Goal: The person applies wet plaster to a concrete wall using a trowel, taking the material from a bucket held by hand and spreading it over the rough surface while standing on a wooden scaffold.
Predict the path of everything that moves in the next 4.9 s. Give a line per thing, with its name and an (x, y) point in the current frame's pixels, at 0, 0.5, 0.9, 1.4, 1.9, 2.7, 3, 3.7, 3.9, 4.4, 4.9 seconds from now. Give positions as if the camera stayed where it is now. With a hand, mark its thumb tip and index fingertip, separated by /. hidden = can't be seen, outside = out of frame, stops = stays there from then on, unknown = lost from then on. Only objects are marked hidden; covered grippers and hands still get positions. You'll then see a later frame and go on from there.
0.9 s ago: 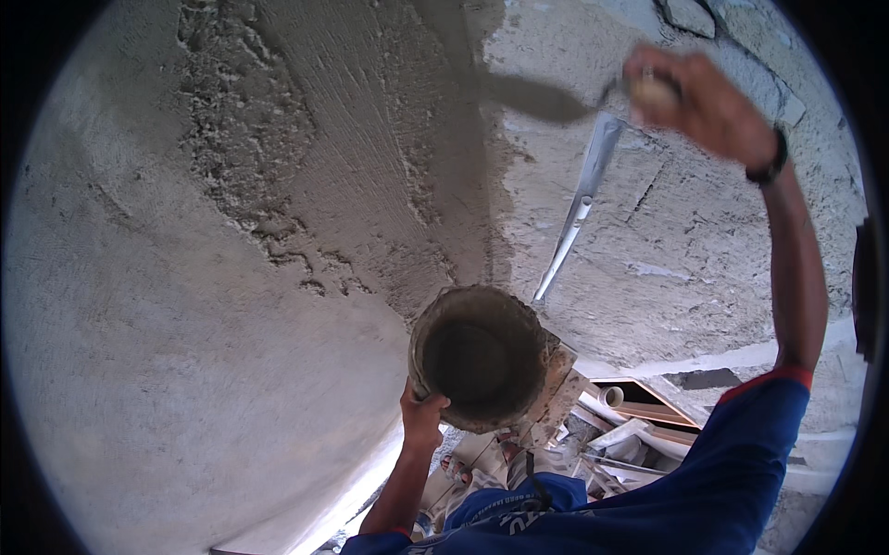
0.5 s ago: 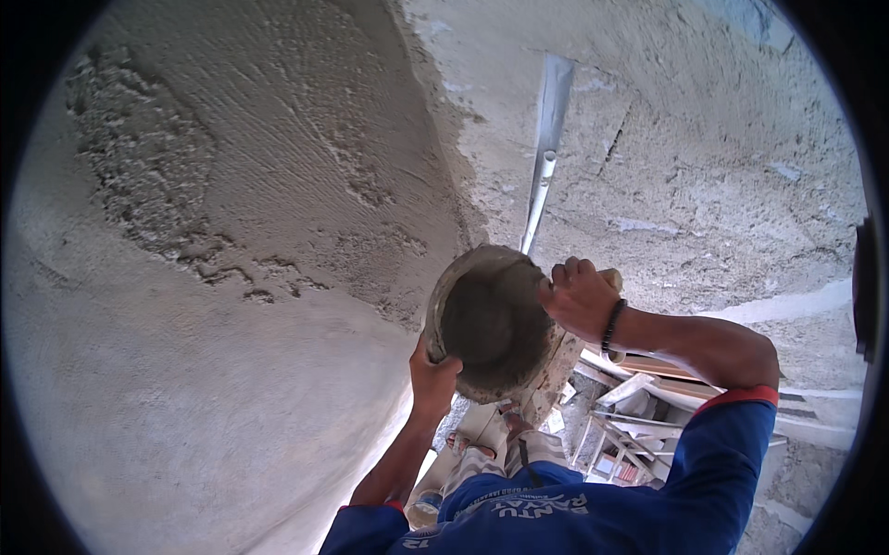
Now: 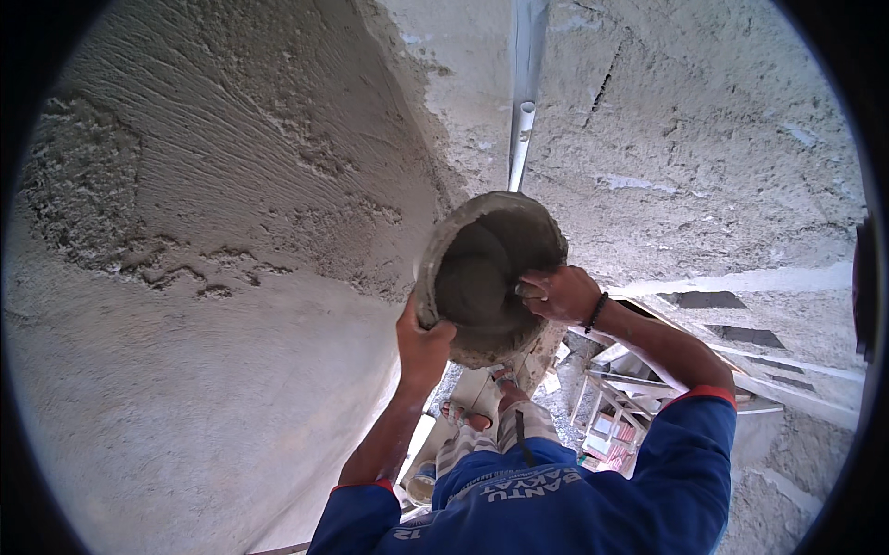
plaster-coated bucket: (490, 279) (451, 274) (445, 306) (453, 306) (484, 294) (380, 279) (283, 287) (258, 297) (267, 288) (369, 315) (435, 341)
wooden-handled trowel: (518, 290) (488, 265) (451, 196) (508, 260) (520, 279) (408, 256) (234, 177) hidden hidden (408, 221) (476, 327)
left hand: (447, 324)/(440, 284) (420, 324)/(405, 291) (427, 347)/(415, 325) (427, 350)/(412, 320) (442, 334)/(432, 293) (333, 360)/(303, 309) (245, 404)/(206, 340) (221, 438)/(177, 359) (232, 417)/(196, 345) (334, 381)/(305, 333) (402, 387)/(384, 351)
right hand: (534, 305)/(525, 285) (556, 268)/(544, 234) (501, 145)/(504, 135) (577, 255)/(563, 235) (536, 301)/(536, 290) (544, 231)/(516, 178) (475, 36)/outside unknown

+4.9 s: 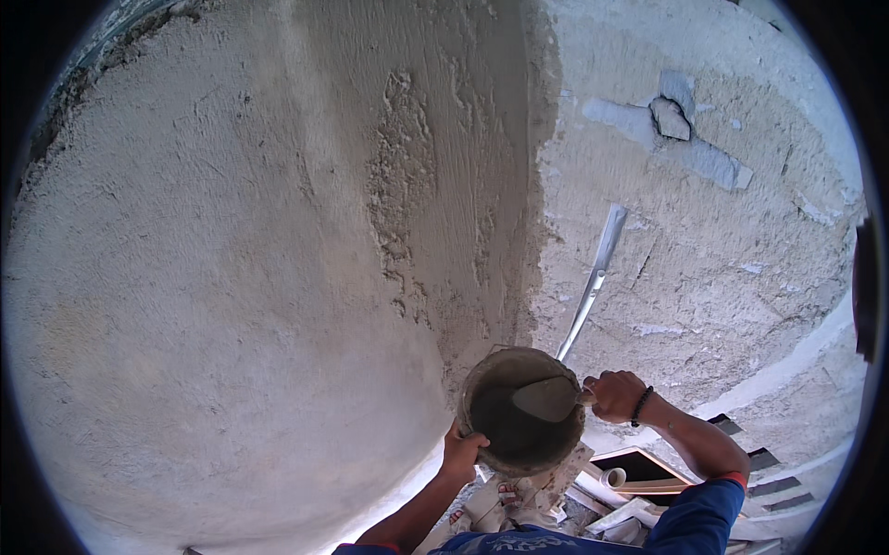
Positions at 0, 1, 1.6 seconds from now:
plaster-coated bucket: (521, 411) (553, 461) (551, 466)
wooden-handled trowel: (557, 398) (575, 462) (567, 465)
left hand: (486, 440)/(478, 413) (529, 477)/(524, 466) (532, 478)/(529, 468)
right hand: (597, 405)/(592, 391) outside outside

